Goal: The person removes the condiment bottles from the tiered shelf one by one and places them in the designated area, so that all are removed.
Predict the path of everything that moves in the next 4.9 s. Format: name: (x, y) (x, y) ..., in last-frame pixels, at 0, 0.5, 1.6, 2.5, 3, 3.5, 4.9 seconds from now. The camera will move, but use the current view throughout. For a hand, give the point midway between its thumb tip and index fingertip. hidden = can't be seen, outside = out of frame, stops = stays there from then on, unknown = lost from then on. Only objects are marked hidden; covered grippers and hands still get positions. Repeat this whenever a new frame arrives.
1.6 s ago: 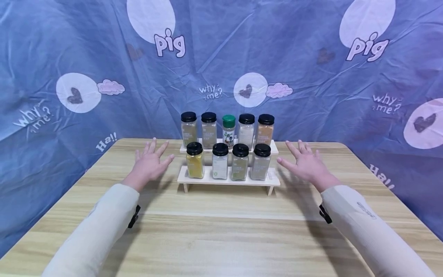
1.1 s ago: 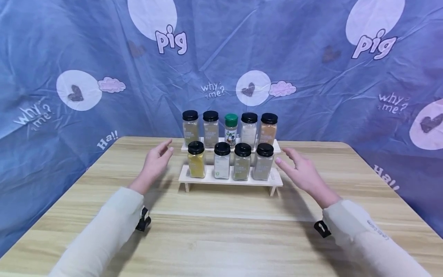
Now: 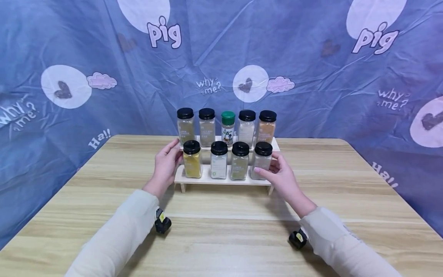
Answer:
black-lidded jar of gray spice: (262, 160) (262, 160) (267, 154) (289, 130) (299, 127) (296, 137) (287, 156)
right hand: (266, 162) (263, 163) (268, 157) (291, 132) (301, 128) (299, 138) (291, 159)

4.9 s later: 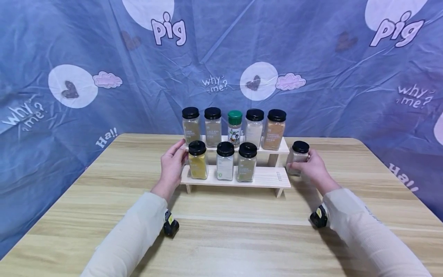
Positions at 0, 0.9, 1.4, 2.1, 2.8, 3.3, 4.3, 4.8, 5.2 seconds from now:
right hand: (301, 160) (311, 143) (309, 124) (280, 140) (261, 158) (257, 163) (248, 169) (247, 169) (249, 164)

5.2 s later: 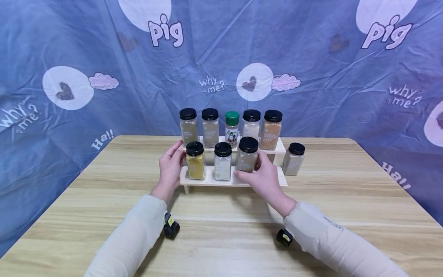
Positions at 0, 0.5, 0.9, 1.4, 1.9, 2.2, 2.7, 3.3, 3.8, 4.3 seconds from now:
black-lidded jar of olive-brown spice: (246, 157) (254, 145) (267, 134) (278, 128) (294, 123) (303, 123) (320, 122) (333, 125) (332, 133) (325, 141)
right hand: (246, 163) (253, 151) (264, 142) (276, 134) (291, 130) (301, 129) (315, 127) (328, 130) (328, 138) (324, 146)

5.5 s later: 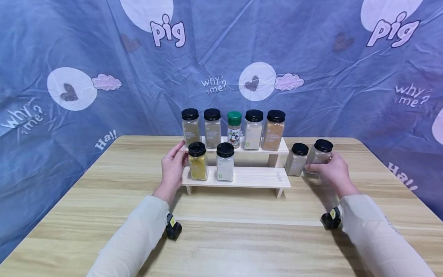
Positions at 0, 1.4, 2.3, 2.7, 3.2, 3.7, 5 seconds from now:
right hand: (320, 163) (316, 166) (328, 135) (314, 134) (285, 144) (262, 155) (234, 163)

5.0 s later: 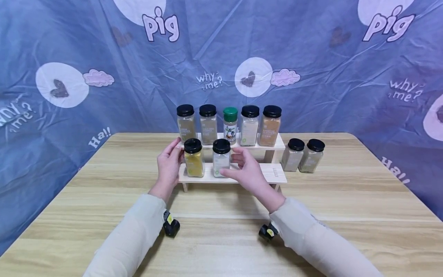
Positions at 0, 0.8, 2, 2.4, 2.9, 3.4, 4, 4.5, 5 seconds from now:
black-lidded jar of white seasoning: (221, 158) (221, 158) (222, 158) (224, 157) (226, 153) (234, 151) (253, 149) (262, 147) (276, 146)
right hand: (230, 160) (223, 160) (220, 163) (220, 160) (222, 155) (230, 154) (248, 153) (257, 151) (272, 151)

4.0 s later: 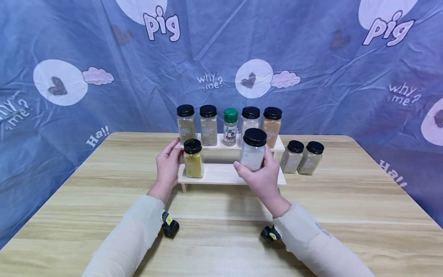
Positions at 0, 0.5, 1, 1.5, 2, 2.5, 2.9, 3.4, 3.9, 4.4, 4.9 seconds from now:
black-lidded jar of white seasoning: (253, 150) (262, 149) (275, 148) (293, 148) (306, 149) (323, 150) (334, 152) (344, 153) (345, 154) (339, 154) (334, 158)
right hand: (248, 154) (257, 152) (272, 152) (289, 151) (303, 151) (320, 151) (331, 153) (342, 154) (342, 154) (337, 154) (331, 158)

